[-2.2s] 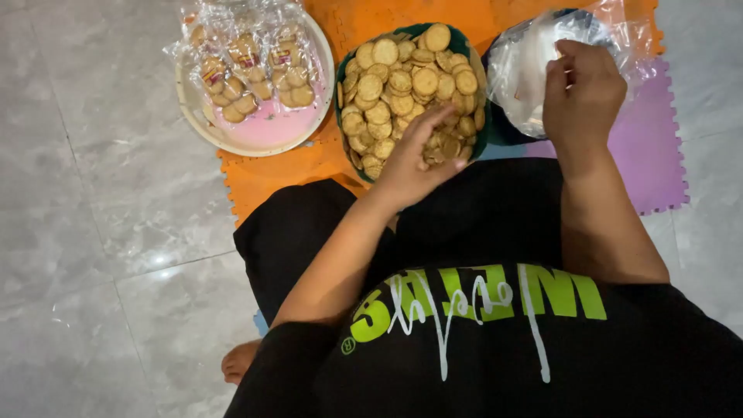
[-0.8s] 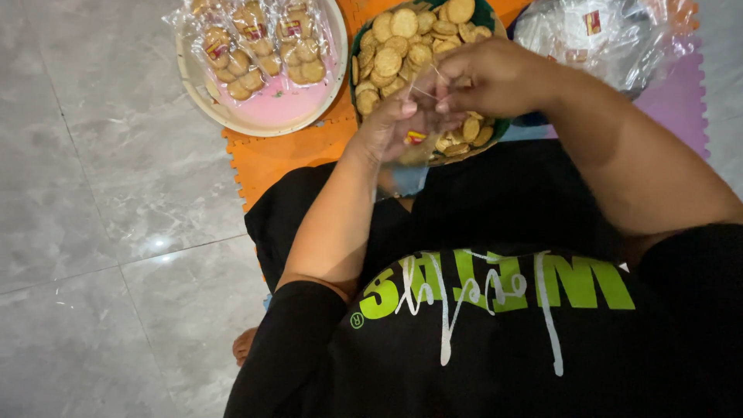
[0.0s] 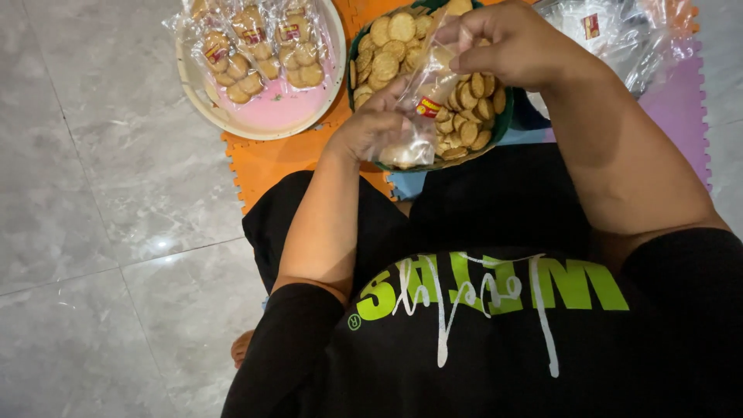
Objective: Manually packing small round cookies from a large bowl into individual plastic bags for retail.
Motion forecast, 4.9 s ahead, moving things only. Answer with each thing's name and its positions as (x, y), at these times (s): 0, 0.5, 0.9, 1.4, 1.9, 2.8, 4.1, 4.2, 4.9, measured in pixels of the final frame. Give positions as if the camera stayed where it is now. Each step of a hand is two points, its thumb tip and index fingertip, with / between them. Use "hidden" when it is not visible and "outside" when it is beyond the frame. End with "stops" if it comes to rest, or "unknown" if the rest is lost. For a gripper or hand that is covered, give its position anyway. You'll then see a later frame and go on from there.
clear plastic bag with red label: (423, 102) (433, 68) (411, 98) (388, 117) (359, 101) (381, 107) (409, 71) stops
small round cookie: hidden hidden hidden hidden hidden (444, 34) (427, 68) (424, 70) (392, 82)
left hand: (403, 127)/(421, 74) (397, 109)/(398, 94) (376, 79)/(391, 63) (373, 102)/(402, 74) (317, 85)/(373, 67) (345, 88)/(395, 91) (305, 81)/(385, 64) (384, 99)/(392, 98) (396, 102)/(395, 90)
right hand: (461, 66)/(475, 69) (475, 43)/(484, 47) (446, 85)/(458, 84) (408, 85)/(422, 78) (394, 113)/(388, 94) (459, 38)/(467, 14) (444, 57)/(432, 57) (441, 63)/(430, 61) (453, 89)/(416, 61)

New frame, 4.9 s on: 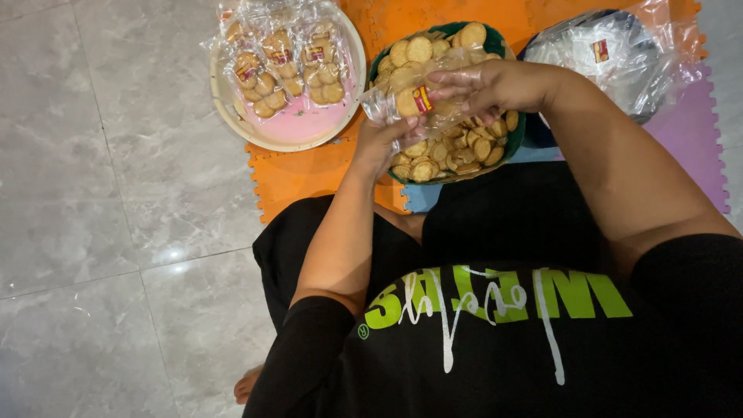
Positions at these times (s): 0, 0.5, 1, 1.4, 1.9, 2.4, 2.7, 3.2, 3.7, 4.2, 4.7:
clear plastic bag with red label: (426, 95) (408, 72) (408, 73) (406, 78) (398, 76) (407, 82) (413, 84) (417, 88) (417, 98) (416, 97) (429, 87)
small round cookie: (410, 102) (392, 77) (393, 80) (393, 84) (384, 83) (389, 86) (392, 88) (396, 92) (404, 94) (404, 94) (409, 91)
small round cookie: hidden hidden hidden hidden (469, 87) (496, 54) (476, 55) (459, 74) (438, 103) (433, 102) (437, 95)
left hand: (412, 121)/(411, 109) (384, 101)/(385, 93) (386, 104)/(390, 102) (386, 107)/(380, 111) (379, 106)/(381, 106) (383, 110)/(373, 90) (386, 111)/(375, 90) (389, 111)/(379, 88) (402, 112)/(392, 91) (399, 110)/(390, 93) (350, 90)/(400, 86)
right hand: (470, 111)/(434, 83) (493, 27)/(487, 15) (432, 112)/(450, 96) (444, 113)/(454, 113) (467, 97)/(474, 72) (517, 49)/(509, 42) (488, 55)/(504, 33) (468, 72)/(476, 59) (442, 107)/(434, 80) (442, 107)/(444, 87) (459, 87)/(449, 77)

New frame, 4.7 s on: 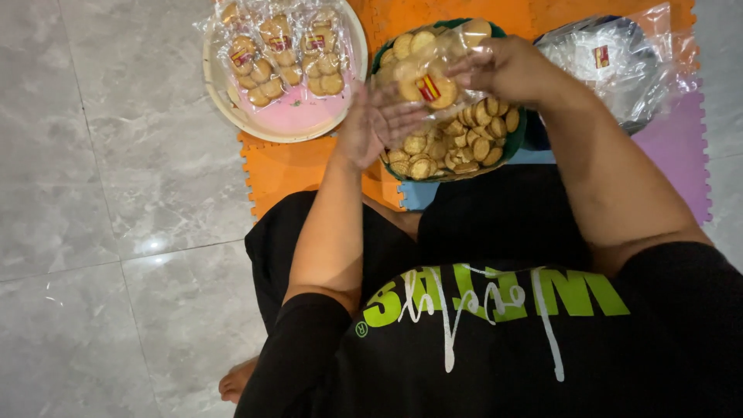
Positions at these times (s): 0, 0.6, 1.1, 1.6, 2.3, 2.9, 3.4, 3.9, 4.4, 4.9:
clear plastic bag with red label: (432, 84) (416, 134) (425, 121) (431, 107) (423, 59) (429, 73) (419, 71) (420, 77) stops
small round cookie: (412, 86) (402, 147) (407, 150) (407, 146) (373, 73) (375, 81) (357, 79) (363, 82) stops
small round cookie: (440, 92) (427, 139) (430, 148) (431, 149) (389, 96) (385, 106) (370, 105) (372, 110) stops
left hand: (353, 83)/(401, 81) (422, 126)/(427, 113) (422, 137)/(425, 130) (427, 140)/(431, 136) (374, 88)/(376, 68) (372, 90)/(380, 76) (364, 89)/(362, 74) (367, 91)/(364, 77) stops
right hand: (463, 84)/(453, 74) (429, 114)/(442, 113) (433, 79)/(434, 80) (444, 60)/(446, 58) outside/(511, 5) (445, 116)/(465, 122) (499, 86)/(484, 65) (504, 55)/(518, 36) (497, 59)/(503, 40) (504, 58)/(509, 39)

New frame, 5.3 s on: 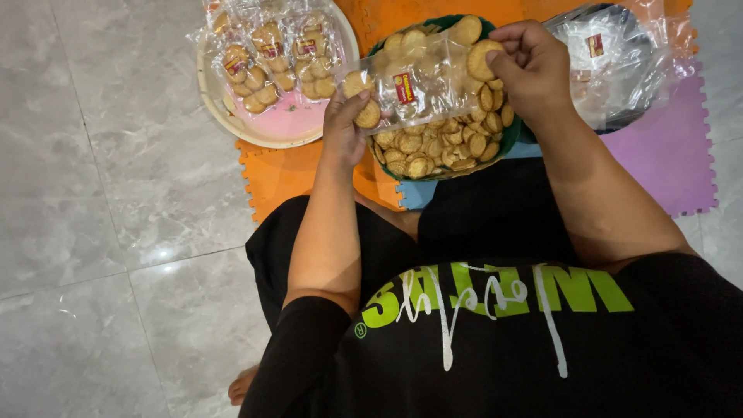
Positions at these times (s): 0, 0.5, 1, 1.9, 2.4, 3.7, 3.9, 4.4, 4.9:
clear plastic bag with red label: (414, 81) (415, 81) (416, 79) (417, 84) (417, 88) (433, 93) (433, 92) (436, 97) (440, 91)
small round cookie: (358, 86) (358, 86) (358, 86) (360, 87) (365, 87) (382, 96) (383, 97) (386, 101) (392, 105)
small round cookie: (367, 114) (368, 113) (368, 113) (368, 115) (372, 115) (393, 123) (395, 123) (400, 127) (412, 129)
small round cookie: (485, 59) (484, 61) (485, 49) (480, 68) (458, 88) (415, 102) (416, 101) stops
left hand: (363, 97)/(362, 82) (362, 97)/(359, 83) (365, 96)/(362, 81) (364, 97)/(361, 82) (370, 98)/(367, 81) (387, 97)/(396, 92) (392, 98)/(401, 96) (393, 100)/(409, 102) (413, 99)/(409, 96)
right hand: (493, 56)/(493, 39) (494, 52)/(498, 42) (502, 44)/(506, 35) (481, 60)/(492, 45) (462, 90)/(452, 65) (458, 114)/(444, 101) (446, 110)/(448, 97) (441, 109)/(438, 102) (447, 109)/(451, 90)

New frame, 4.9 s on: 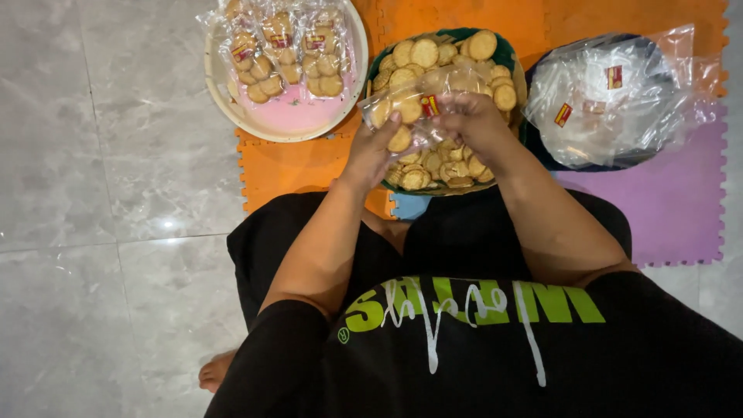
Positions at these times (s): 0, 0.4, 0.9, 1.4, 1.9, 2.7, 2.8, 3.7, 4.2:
clear plastic bag with red label: (428, 104) (421, 93) (387, 78) (394, 91) (401, 97) (412, 105) (412, 104) (422, 107) (422, 107)
small round cookie: (381, 113) (370, 106) (338, 103) (343, 109) (348, 112) (362, 109) (363, 108) (373, 109) (374, 108)
small round cookie: (398, 138) (387, 130) (358, 124) (361, 131) (363, 134) (376, 134) (376, 134) (386, 135) (386, 134)
small round cookie: (407, 108) (394, 98) (356, 90) (364, 100) (369, 104) (386, 105) (387, 104) (398, 105) (399, 104)
small round cookie: hidden hidden hidden (463, 80) (464, 75) (438, 107) (438, 105) (434, 113) (434, 111)
left hand: (401, 109)/(399, 106) (390, 104)/(383, 100) (350, 100)/(358, 94) (357, 107)/(362, 102) (362, 111)/(366, 106) (384, 107)/(379, 104) (382, 109)/(377, 106) (392, 114)/(387, 100) (397, 107)/(388, 105)
right hand: (434, 122)/(440, 105) (458, 97)/(461, 85) (433, 147)/(440, 109) (469, 89)/(480, 67) (477, 83)/(484, 65) (442, 111)/(445, 79) (444, 110)/(450, 80) (443, 128)/(436, 98) (439, 125)/(439, 91)

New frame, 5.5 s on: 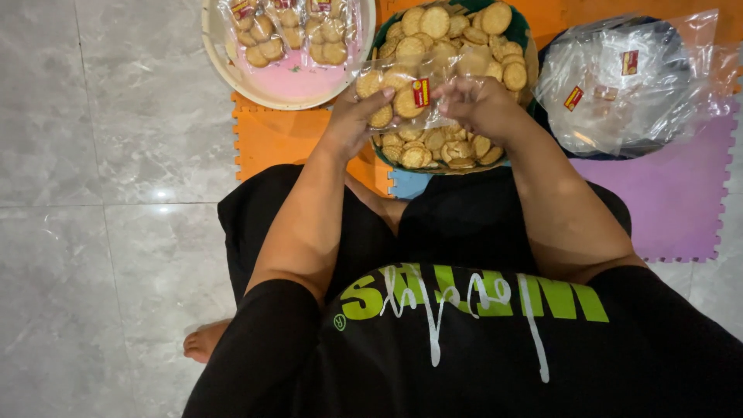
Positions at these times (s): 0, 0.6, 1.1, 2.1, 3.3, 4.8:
clear plastic bag with red label: (420, 89) (421, 95) (397, 61) (384, 61) (404, 86) (405, 84)
small round cookie: (370, 84) (371, 84) (340, 74) (329, 73) (347, 83) (351, 79)
small round cookie: (380, 114) (377, 115) (357, 101) (346, 100) (358, 111) (361, 109)
small round cookie: (397, 81) (398, 80) (363, 61) (351, 61) (374, 77) (378, 74)
small round cookie: (409, 102) (404, 107) (378, 85) (366, 86) (384, 103) (387, 100)
small round cookie: hidden hidden hidden (463, 74) (446, 77) (425, 81)
left hand: (390, 95)/(389, 74) (389, 93)/(386, 72) (359, 74)/(362, 66) (344, 75)/(348, 67) (368, 89)/(366, 78) (373, 87)/(369, 77)
right hand: (441, 109)/(433, 95) (454, 119)/(434, 100) (484, 56)/(476, 31) (468, 79)/(475, 60) (464, 84)/(469, 65) (465, 82)/(459, 65)

